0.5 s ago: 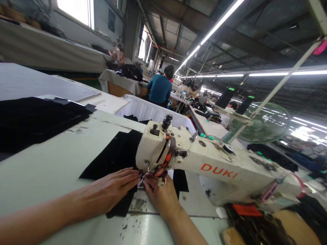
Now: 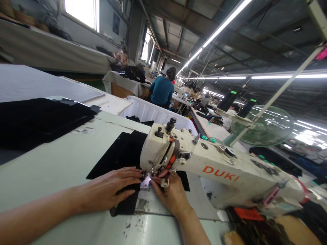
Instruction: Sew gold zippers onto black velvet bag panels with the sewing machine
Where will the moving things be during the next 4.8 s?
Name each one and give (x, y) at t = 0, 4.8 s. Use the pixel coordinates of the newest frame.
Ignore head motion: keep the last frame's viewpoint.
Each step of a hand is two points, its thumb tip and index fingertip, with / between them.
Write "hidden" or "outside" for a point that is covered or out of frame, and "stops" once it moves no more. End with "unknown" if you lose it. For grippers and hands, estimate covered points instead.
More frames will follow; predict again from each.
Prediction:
right hand: (153, 182)/(151, 182) outside

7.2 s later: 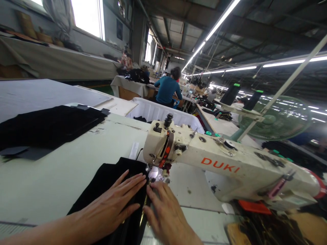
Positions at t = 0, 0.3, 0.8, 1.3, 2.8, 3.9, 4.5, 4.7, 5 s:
gold zipper on black tape: (144, 208) (144, 208) (144, 208) (144, 209) (144, 211) (145, 216) (143, 227) (144, 221) (143, 225)
black velvet panel with leather tab: (110, 197) (110, 197) (111, 197) (115, 195) (106, 202) (102, 209) (102, 216) (101, 210) (100, 210)
left hand: (137, 205)/(149, 181) (139, 205)/(151, 181) (137, 206)/(149, 182) (135, 203)/(149, 181) (140, 193)/(151, 175) outside/(134, 224) outside outside outside
right hand: (145, 210)/(145, 187) (145, 209)/(145, 188) (145, 209)/(145, 188) (150, 194)/(147, 178) (154, 186)/(148, 176) outside outside outside outside

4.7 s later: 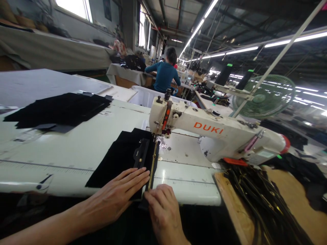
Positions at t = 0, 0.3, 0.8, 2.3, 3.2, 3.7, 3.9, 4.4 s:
gold zipper on black tape: (153, 167) (153, 169) (153, 159) (153, 159) (154, 158) (153, 156) (154, 150) (155, 143)
black velvet panel with leather tab: (123, 160) (122, 161) (126, 151) (129, 146) (130, 144) (130, 141) (132, 137) (133, 133)
left hand: (130, 192)/(152, 179) (126, 220)/(150, 180) (136, 175)/(155, 171) (144, 183)/(159, 161) (144, 182)/(159, 163) (144, 177)/(158, 158) (144, 170)/(159, 152) (145, 161)/(155, 149)
right hand: (150, 198)/(142, 195) (161, 189)/(148, 184) (162, 163)/(150, 153) (161, 145)/(160, 147) (161, 136)/(163, 136) (161, 151)/(154, 145) (163, 151)/(156, 142) (161, 154)/(152, 152)

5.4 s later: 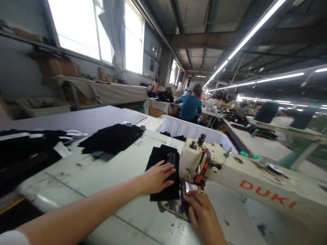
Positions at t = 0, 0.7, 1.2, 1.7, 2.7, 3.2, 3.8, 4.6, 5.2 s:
gold zipper on black tape: (182, 187) (180, 207) (176, 208) (174, 227) (178, 220) (178, 217) (178, 218) (179, 214) (178, 222)
black velvet panel with leather tab: (163, 171) (207, 213) (205, 216) (207, 238) (209, 227) (208, 224) (209, 225) (208, 220) (209, 229)
black velvet panel with long strap: (112, 138) (106, 136) (106, 140) hidden (158, 201) (157, 197) (157, 197) (158, 192) (155, 201)
left hand: (172, 184)/(175, 173) (126, 144)/(124, 142) (118, 139)/(119, 142) unknown
right hand: (193, 205)/(182, 197) (190, 219)/(184, 211) (187, 216)/(180, 200) (184, 231)/(177, 208) (184, 226)/(177, 207) (186, 228)/(176, 207) (186, 216)/(180, 200) (186, 208)/(180, 191) (186, 204)/(180, 190)

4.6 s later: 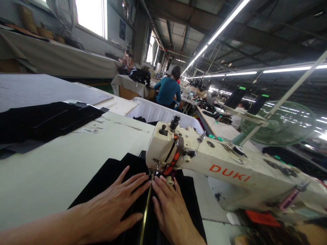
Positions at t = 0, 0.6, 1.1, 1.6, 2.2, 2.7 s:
gold zipper on black tape: (147, 208) (146, 216) (149, 211) (150, 209) (148, 212) (146, 217)
black velvet panel with leather tab: (178, 206) (177, 214) (182, 232) (184, 231) (181, 230) (181, 237)
black velvet panel with long strap: (112, 197) (107, 206) (98, 222) (95, 220) (93, 221) (91, 230)
left hand: (137, 213)/(154, 184) (140, 207)/(155, 181) outside/(132, 243) outside/(127, 227) outside/(128, 233) outside
right hand: (156, 197)/(150, 182) (156, 194)/(150, 180) outside/(139, 242) outside/(143, 240) outside outside

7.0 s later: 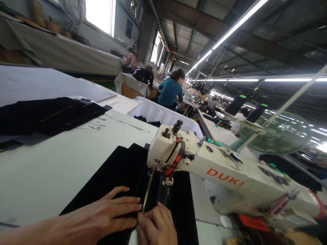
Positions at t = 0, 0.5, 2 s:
gold zipper on black tape: (148, 189) (151, 179) (150, 176)
black velvet panel with leather tab: (175, 201) (177, 196) (180, 184)
black velvet panel with long strap: (112, 187) (123, 171) (127, 162)
left hand: outside/(143, 223) (124, 223)/(147, 198) (137, 191)/(152, 183)
right hand: (147, 219)/(137, 218) (149, 194)/(143, 192) (156, 185)/(150, 180)

